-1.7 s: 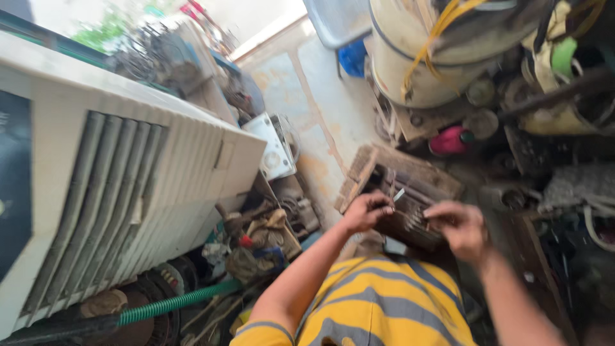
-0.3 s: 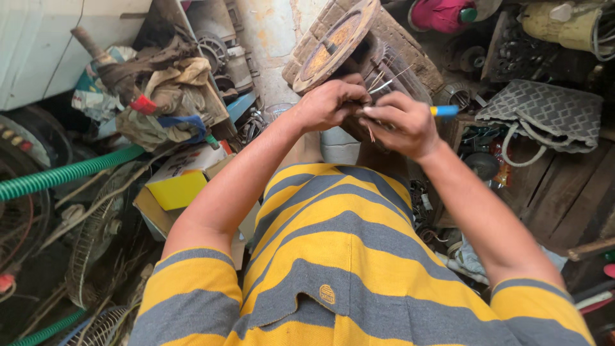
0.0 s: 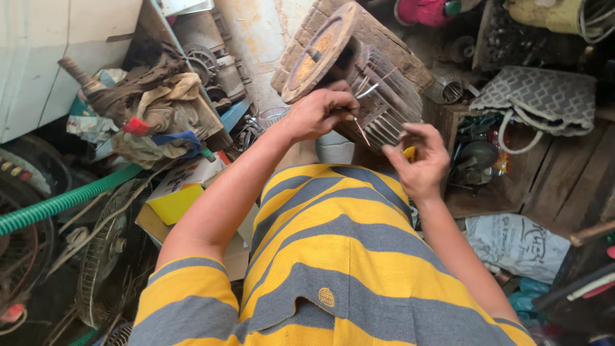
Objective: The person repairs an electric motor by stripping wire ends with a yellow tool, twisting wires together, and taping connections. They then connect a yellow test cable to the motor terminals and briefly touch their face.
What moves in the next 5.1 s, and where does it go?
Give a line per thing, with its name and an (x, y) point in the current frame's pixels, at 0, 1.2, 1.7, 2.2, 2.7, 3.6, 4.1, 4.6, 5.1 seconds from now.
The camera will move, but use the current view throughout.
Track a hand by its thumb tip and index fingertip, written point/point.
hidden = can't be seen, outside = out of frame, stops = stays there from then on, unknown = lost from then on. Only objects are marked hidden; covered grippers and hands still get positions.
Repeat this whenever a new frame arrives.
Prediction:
yellow utility knife with blue end: (409, 153) (408, 173) (364, 149) (377, 166) (361, 156) (430, 125) (422, 119) (415, 114) (401, 130)
white-sleeved copper motor lead wires: (363, 100) (373, 91) (370, 96) (369, 99) (368, 98) (360, 102) (357, 97) (349, 91) (350, 80)
left hand: (350, 119)/(354, 112) (365, 98)/(362, 93) (364, 111)/(365, 101) (365, 110)/(364, 104) (362, 109)/(361, 101) (349, 116)/(350, 107) (346, 112)/(346, 106) (340, 95)/(343, 91) (343, 94)/(345, 85)
right hand: (386, 151)/(407, 130) (434, 127)/(420, 125) (374, 116)/(375, 108) (404, 127)/(406, 117) (374, 121)/(378, 106) (367, 118)/(368, 105) (383, 136)/(383, 123) (351, 119)/(345, 110) (346, 110)/(342, 98)

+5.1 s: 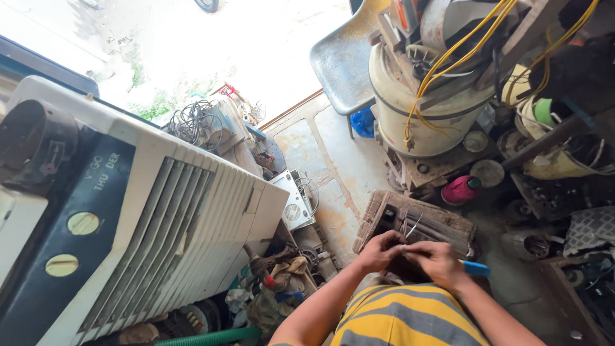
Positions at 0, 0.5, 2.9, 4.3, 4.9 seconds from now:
white-sleeved copper motor lead wires: (407, 236) (411, 229) (400, 227) (395, 241) (395, 241)
left hand: (406, 247)/(406, 242) (409, 237)/(412, 232) (401, 233)/(390, 225) (339, 223)/(339, 219) (349, 226)/(347, 223)
right hand: (411, 257)/(405, 249) (517, 286)/(515, 276) outside (463, 269)/(464, 264) (479, 258)/(481, 273)

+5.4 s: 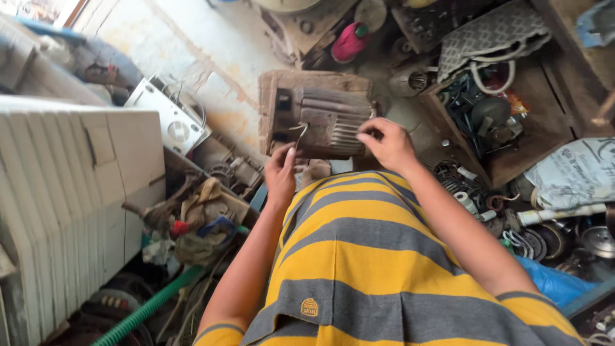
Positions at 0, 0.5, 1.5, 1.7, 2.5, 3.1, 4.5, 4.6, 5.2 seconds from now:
white-sleeved copper motor lead wires: (301, 132) (301, 132) (305, 129) (310, 133) stops
left hand: (292, 151)/(295, 144) (300, 156)/(300, 150) (304, 130)/(310, 138) (315, 135)/(318, 138) (293, 127)/(292, 125) (303, 142)/(300, 137) (317, 142)/(317, 140) (316, 142)/(318, 140) (316, 135)/(319, 142)
right hand: (361, 137)/(363, 131) (343, 131)/(345, 120) (326, 130)/(329, 124) (319, 130)/(321, 124) (316, 136)/(319, 133) (320, 118)/(321, 117) (330, 148)/(326, 142) (331, 151)/(326, 144) (329, 141)/(325, 135)

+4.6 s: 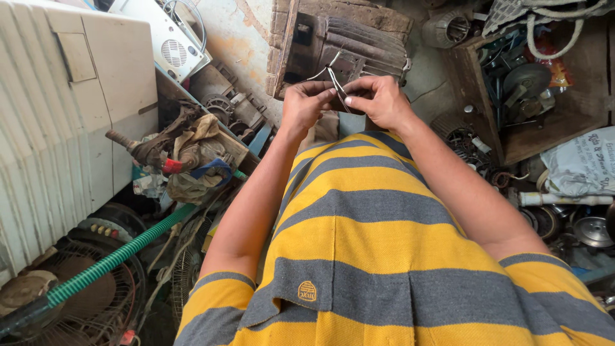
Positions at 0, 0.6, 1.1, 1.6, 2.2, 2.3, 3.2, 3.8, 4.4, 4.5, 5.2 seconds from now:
white-sleeved copper motor lead wires: (333, 79) (333, 78) (331, 77) (332, 76) (334, 77) (334, 73) (340, 67) stops
left hand: (332, 89)/(334, 87) (333, 81)/(335, 89) (334, 84)/(335, 93) (333, 82)/(335, 95) (340, 78)/(343, 84) (344, 74)/(347, 79) (345, 65)/(348, 69) (344, 74)/(350, 77) stops
right hand: (348, 102)/(343, 94) (349, 91)/(345, 83) (345, 90)/(346, 82) (345, 96)/(346, 87) (349, 92)/(351, 87) (349, 84)/(351, 81) (351, 74)/(350, 70) (356, 78)/(358, 84) (355, 82)/(356, 83) (356, 81)/(355, 86) (362, 88)/(366, 80)

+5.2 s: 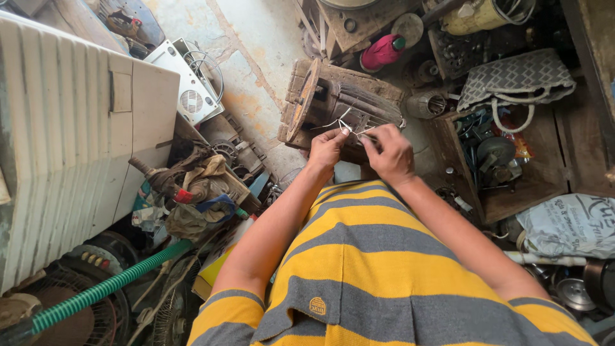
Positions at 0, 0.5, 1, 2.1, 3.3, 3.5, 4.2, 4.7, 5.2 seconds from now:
white cylindrical capacitor with red and green leads: hidden hidden hidden outside outside outside (527, 150) (470, 150) (374, 188)
white-sleeved copper motor lead wires: (345, 125) (344, 126) (344, 125) (328, 123) hidden hidden (338, 131) stops
left hand: (348, 128)/(352, 132) (347, 129)/(350, 133) (347, 129)/(350, 135) (330, 128)/(331, 134) (355, 126)/(352, 115) (508, 112)/(486, 82) (529, 134)/(560, 86) (499, 121)/(500, 97) (435, 180)/(431, 175)
right hand: (364, 140)/(368, 134) (361, 136)/(361, 132) (358, 138)/(360, 137) (403, 126)/(397, 125) outside outside (536, 159)/(558, 121) (499, 173)/(517, 162) (472, 175)/(477, 169)

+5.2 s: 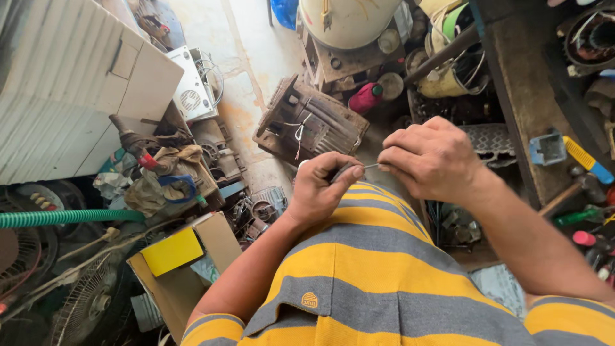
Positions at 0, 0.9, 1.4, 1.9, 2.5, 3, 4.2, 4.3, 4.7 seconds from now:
white cylindrical capacitor with red and green leads: (306, 167) (300, 169) (314, 155) (296, 169) (294, 168) (293, 167) (307, 175) (307, 177) hidden
white-sleeved copper motor lead wires: (300, 132) (300, 132) (300, 132) (300, 132) (300, 132) (296, 144) (305, 135) stops
left hand: (359, 174)/(358, 171) (357, 169)/(358, 173) (355, 170)/(360, 171) (339, 167)/(344, 171) (285, 164)/(292, 161) (283, 147)/(287, 145) (308, 143)/(314, 147) stops
right hand: (384, 168)/(387, 161) (372, 170)/(373, 146) (400, 127)/(399, 126) (350, 164)/(352, 163) (327, 141)/(328, 139) (292, 130)/(294, 125) (322, 143)/(321, 134) (324, 148)/(321, 139) (317, 137)/(317, 145)

